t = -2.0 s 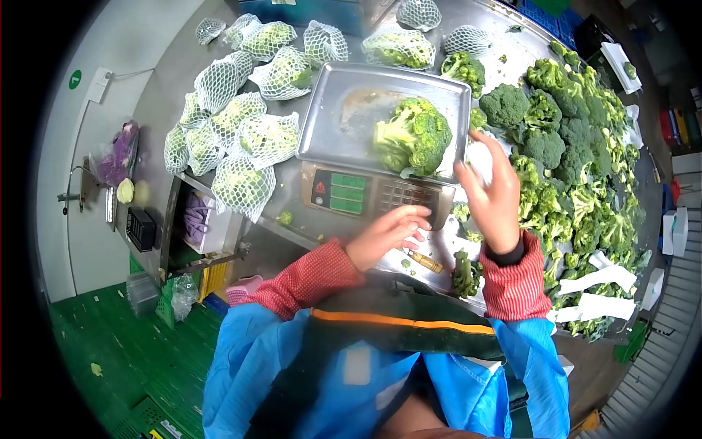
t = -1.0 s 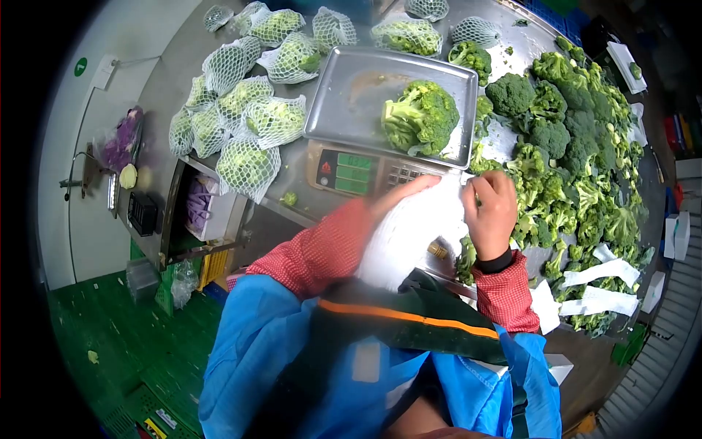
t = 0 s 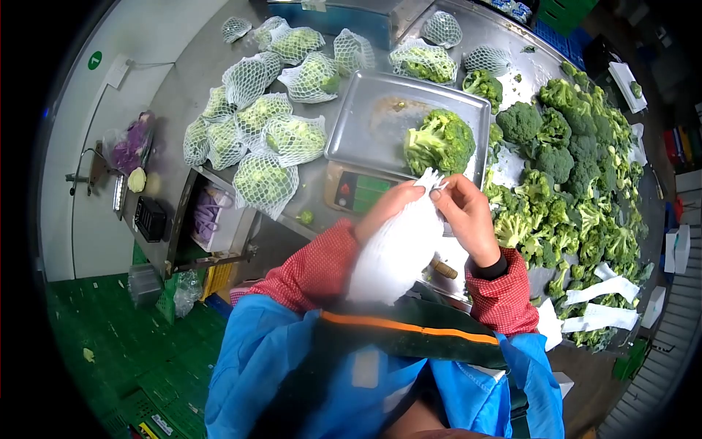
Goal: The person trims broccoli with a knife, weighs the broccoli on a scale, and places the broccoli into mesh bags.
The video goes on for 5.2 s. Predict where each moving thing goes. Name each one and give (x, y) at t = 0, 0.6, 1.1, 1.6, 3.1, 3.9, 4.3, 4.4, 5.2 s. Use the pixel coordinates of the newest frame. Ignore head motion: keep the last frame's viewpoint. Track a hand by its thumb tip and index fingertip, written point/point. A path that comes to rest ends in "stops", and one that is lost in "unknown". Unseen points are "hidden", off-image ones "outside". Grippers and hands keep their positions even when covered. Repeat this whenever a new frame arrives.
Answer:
broccoli head: (440, 143) (440, 143) (440, 143) (454, 170) (460, 138) (456, 146) (353, 40) (329, 29) (333, 36)
white foam mesh bag: (398, 244) (382, 245) (427, 161) (460, 165) (457, 135) (456, 146) (353, 40) (329, 29) (333, 36)
left hand: (422, 196)/(438, 194) (397, 183)/(409, 188) (375, 156)/(381, 154) (425, 129)/(433, 141) (397, 124)/(393, 116) (444, 144)/(441, 115) (340, 65)/(344, 42) (322, 43)/(310, 34) (454, 145)/(459, 130)
right hand: (434, 196)/(437, 195) (405, 246)/(395, 232) (471, 146)/(475, 151) (510, 146)/(484, 150) (507, 165)/(498, 163) (492, 147)/(495, 138) (478, 150)/(487, 136) (486, 157)/(495, 145) (555, 164)/(570, 156)

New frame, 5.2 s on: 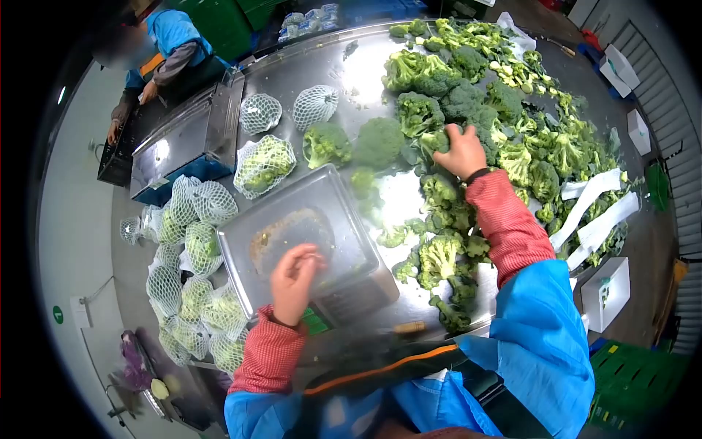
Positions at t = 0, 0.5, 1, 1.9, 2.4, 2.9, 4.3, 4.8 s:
broccoli head: (438, 144) (355, 221) (312, 239) stops
white foam mesh bag: hidden hidden (584, 231) (383, 351) (381, 352) (375, 351) (305, 380) (381, 396)
broccoli floret: hidden hidden hidden hidden (475, 285) (468, 291) (353, 315) (409, 319)
wooden-handled knife: (404, 328) (404, 328) (404, 328) hidden hidden hidden (401, 320) (415, 285)
left hand: (312, 261)/(308, 240) (353, 235)/(327, 203) (337, 295)/(307, 270) (385, 295)/(398, 293) (413, 310)/(415, 300) (399, 315)/(404, 310) (332, 315)/(367, 312) (404, 325)/(407, 306)
right hand: (438, 156)/(449, 131) (400, 247)/(408, 196) (561, 227)/(562, 224) (399, 288)/(402, 279) (428, 303)/(431, 287) (468, 298)/(481, 281) (425, 336)/(421, 322) (452, 310)/(446, 303)

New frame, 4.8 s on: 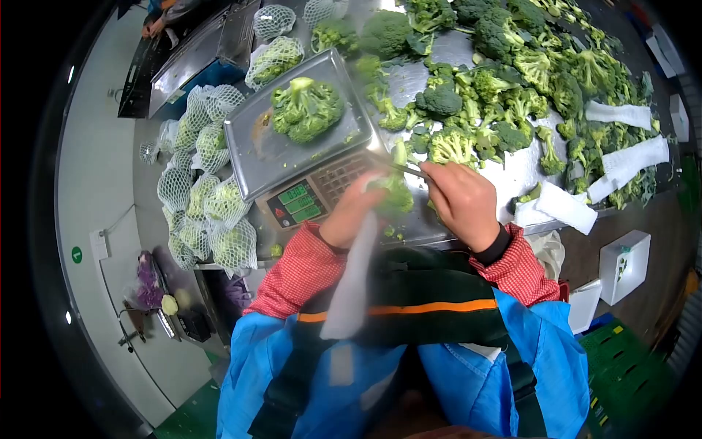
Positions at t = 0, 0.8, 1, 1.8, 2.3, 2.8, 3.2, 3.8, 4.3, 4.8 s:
broccoli head: (306, 109) (306, 109) (306, 109) (294, 117) (295, 111) (295, 111) (295, 111) (295, 111) (305, 105) (335, 217)
white foam mesh bag: (351, 280) (356, 257) (315, 240) (300, 185) (239, 234) (297, 266) (294, 271) (321, 176) (298, 93) (325, 206)
broccoli floret: (393, 189) (361, 172) (321, 153) (275, 105) (276, 109) (276, 109) (276, 109) (276, 109) hidden hidden
wooden-handled knife: (415, 171) (491, 179) stops
left hand: (384, 191)/(393, 175) (363, 191)/(350, 163) (300, 170)/(286, 146) (279, 123)/(259, 108) (239, 163)/(254, 141) (310, 200)/(328, 185) (304, 196)/(322, 176) (298, 199)/(308, 195) (263, 95)/(284, 95) (291, 187)/(309, 177)
right hand: (440, 181)/(433, 168) (365, 164)/(363, 136) (323, 128)/(323, 120) (285, 94)/(283, 88) (279, 131)/(275, 114) (316, 196)/(315, 189) (314, 193)/(314, 187) (332, 143)/(313, 135) (331, 65)/(344, 82) (373, 130)/(357, 150)

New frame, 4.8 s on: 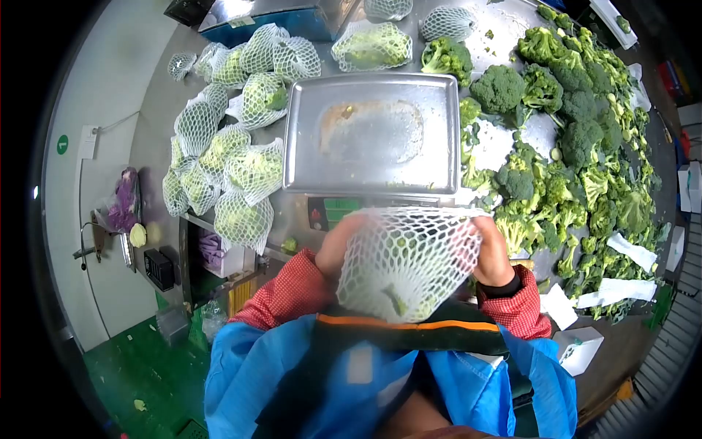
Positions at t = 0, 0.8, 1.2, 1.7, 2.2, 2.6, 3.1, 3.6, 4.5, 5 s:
broccoli head: (406, 269) (407, 157) (410, 153) (311, 88) (247, 64) stops
white foam mesh bag: (408, 261) (407, 157) (410, 157) (310, 88) (247, 64) stops
broccoli head: (497, 89) (497, 89) (497, 89) (497, 89) (497, 89) (515, 106) (509, 105) (511, 109) (494, 131) (422, 145)
left hand: (372, 220)/(395, 218) (376, 195)/(385, 200) (384, 152)/(366, 124) (292, 103)/(284, 86) (240, 67)/(216, 79) (240, 91)/(215, 89) (410, 175)/(414, 157) (400, 222)/(406, 212) (405, 241)/(411, 232) (425, 254)/(431, 244)
right hand: (480, 208)/(456, 217) (443, 183)/(416, 194) (462, 171)/(467, 159) (418, 158)/(439, 120) (498, 78)/(527, 70) (530, 110)/(541, 105) (512, 117)/(543, 100) (531, 112)/(539, 105) (506, 133)/(521, 123) (471, 188)/(500, 161)

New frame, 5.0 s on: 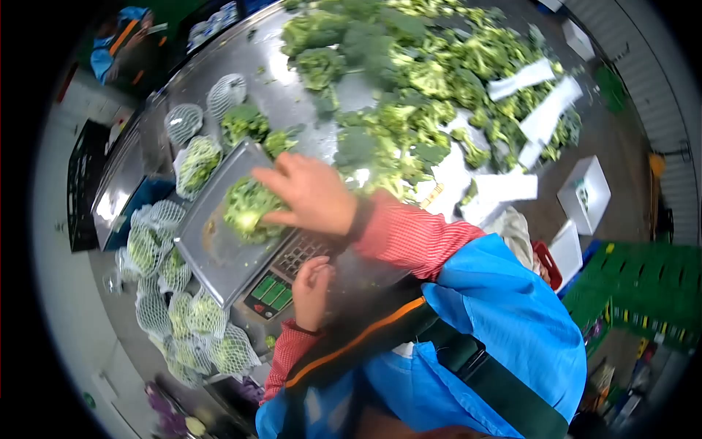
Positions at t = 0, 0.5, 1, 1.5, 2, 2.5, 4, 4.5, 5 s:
broccoli head: (254, 206) (256, 204) (256, 204) (256, 204) (256, 204) (294, 252) (172, 149) stops
white foam mesh bag: (506, 188) (504, 194) (355, 244) (322, 301) (278, 217) (295, 234) (172, 149) stops
broccoli head: (323, 30) (323, 30) (323, 30) (323, 30) (323, 30) (323, 30) (319, 28) (250, 204) (255, 201)
left hand: (328, 270)/(327, 259) (375, 256)/(377, 245) (345, 210)/(347, 200) (291, 256)/(296, 241) (232, 244)/(226, 237) (230, 238)/(250, 221) (173, 159)/(166, 158) (257, 238)/(256, 232) (324, 257)/(326, 249)
right hand: (276, 210)/(270, 174) (495, 172)/(492, 164) (349, 180)/(349, 165) (324, 281)/(319, 278) (300, 183)/(295, 181) (303, 172)/(289, 189) (325, 47)/(323, 34) (278, 225)/(265, 216) (480, 144)/(481, 137)

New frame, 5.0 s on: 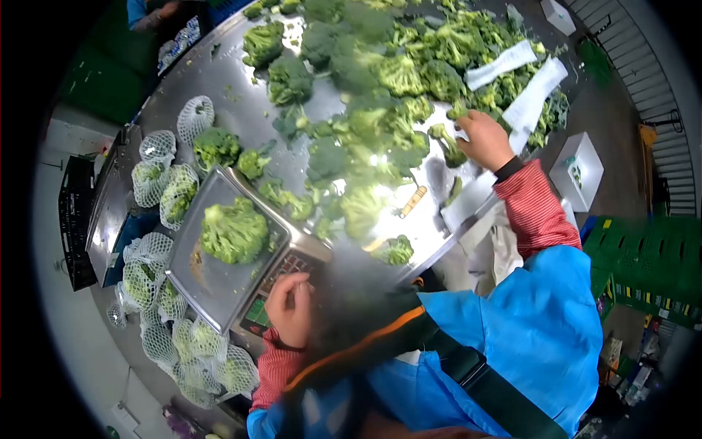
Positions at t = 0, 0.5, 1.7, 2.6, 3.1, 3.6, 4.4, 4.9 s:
white foam mesh bag: (468, 201) (415, 188) (318, 321) (350, 315) (360, 307) (353, 320) (363, 318) (366, 311)
broccoli floret: hidden hidden (448, 205) (420, 219) (409, 159) (382, 186) (320, 234) (323, 230)
left hand: (303, 285)/(304, 277) (366, 261)/(358, 241) (322, 258)/(331, 248) (367, 248)/(374, 241) (382, 255)/(385, 243) (368, 235)/(363, 214) (334, 250)/(319, 236) (336, 251)/(322, 235)
right hand: (459, 143)/(460, 134) (420, 192)/(421, 184) (329, 263)/(327, 260) (415, 231)/(420, 204) (419, 165)/(410, 144) (404, 177)/(393, 169) (340, 227)/(339, 211) (343, 231)/(350, 216)

